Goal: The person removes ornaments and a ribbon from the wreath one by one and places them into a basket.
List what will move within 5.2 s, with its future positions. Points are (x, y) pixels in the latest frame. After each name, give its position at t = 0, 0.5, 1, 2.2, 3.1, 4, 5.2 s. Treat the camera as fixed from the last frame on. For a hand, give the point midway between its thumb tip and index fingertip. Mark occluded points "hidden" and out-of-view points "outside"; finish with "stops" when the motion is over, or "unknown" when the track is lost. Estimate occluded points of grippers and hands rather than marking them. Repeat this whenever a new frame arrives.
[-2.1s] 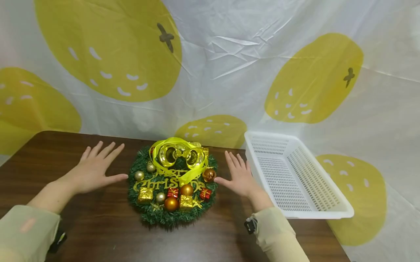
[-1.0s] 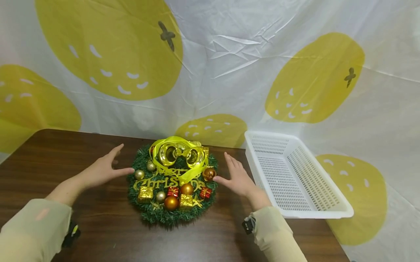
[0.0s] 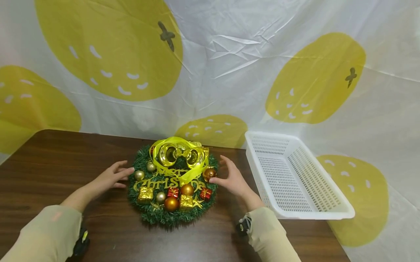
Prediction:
shiny copper ball ornament: (209, 174) (209, 174) (209, 174) (211, 168) (219, 155) (238, 137) (270, 134)
left hand: (138, 163) (140, 167) (141, 173) stops
right hand: (217, 165) (213, 167) (212, 169) (213, 165) (223, 152) (241, 135) (269, 131)

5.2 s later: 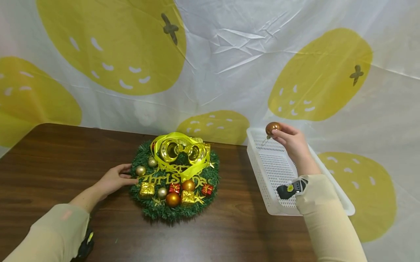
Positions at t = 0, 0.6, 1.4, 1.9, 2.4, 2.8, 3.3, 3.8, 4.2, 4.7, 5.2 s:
shiny copper ball ornament: (273, 130) (281, 139) (285, 157) (275, 171) stops
right hand: (271, 127) (280, 136) (281, 154) unknown

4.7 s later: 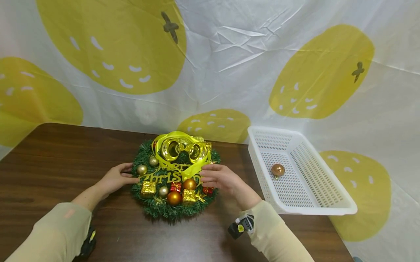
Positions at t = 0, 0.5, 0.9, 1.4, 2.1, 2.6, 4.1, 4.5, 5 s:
small matte orange ball ornament: (189, 184) (189, 184) (188, 184) (188, 183) (194, 176) (203, 166) (246, 139) (263, 137) (279, 141)
right hand: (205, 169) (198, 172) (191, 178) (191, 178) (199, 170) (208, 162) (250, 136) (265, 134) (279, 138)

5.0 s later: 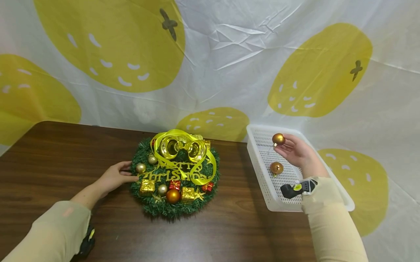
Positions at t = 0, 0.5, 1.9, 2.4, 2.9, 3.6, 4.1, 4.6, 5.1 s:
small matte orange ball ornament: (278, 139) (285, 147) (284, 157) (270, 170) stops
right hand: (278, 136) (284, 144) (284, 153) (284, 152) (271, 141) (239, 140) (220, 149) (203, 159) (188, 172)

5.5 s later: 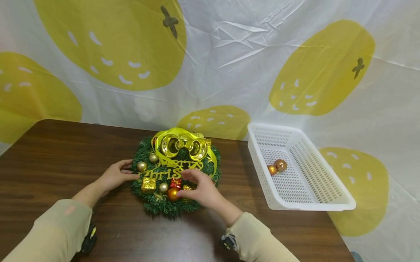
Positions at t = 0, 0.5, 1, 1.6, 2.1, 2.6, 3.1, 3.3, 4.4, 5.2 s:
large matte orange ball ornament: (173, 194) (174, 194) (174, 192) (180, 179) (187, 169) (192, 165) (203, 156) (210, 152) (253, 131) (276, 144)
right hand: (182, 180) (178, 188) (178, 189) (183, 178) (191, 166) (195, 162) (207, 155) (213, 151) (254, 130) (275, 140)

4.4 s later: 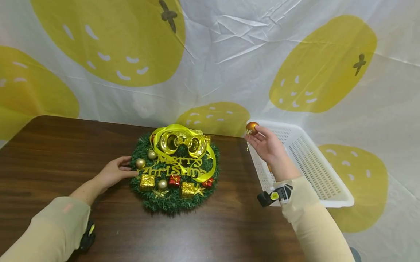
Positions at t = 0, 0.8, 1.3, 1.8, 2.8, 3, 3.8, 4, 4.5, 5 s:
large matte orange ball ornament: (253, 128) (276, 141) (278, 148) hidden hidden hidden hidden hidden hidden hidden
right hand: (254, 127) (274, 137) (276, 144) (275, 146) (246, 133) (234, 136) (201, 151) (194, 154) (182, 161) (172, 173)

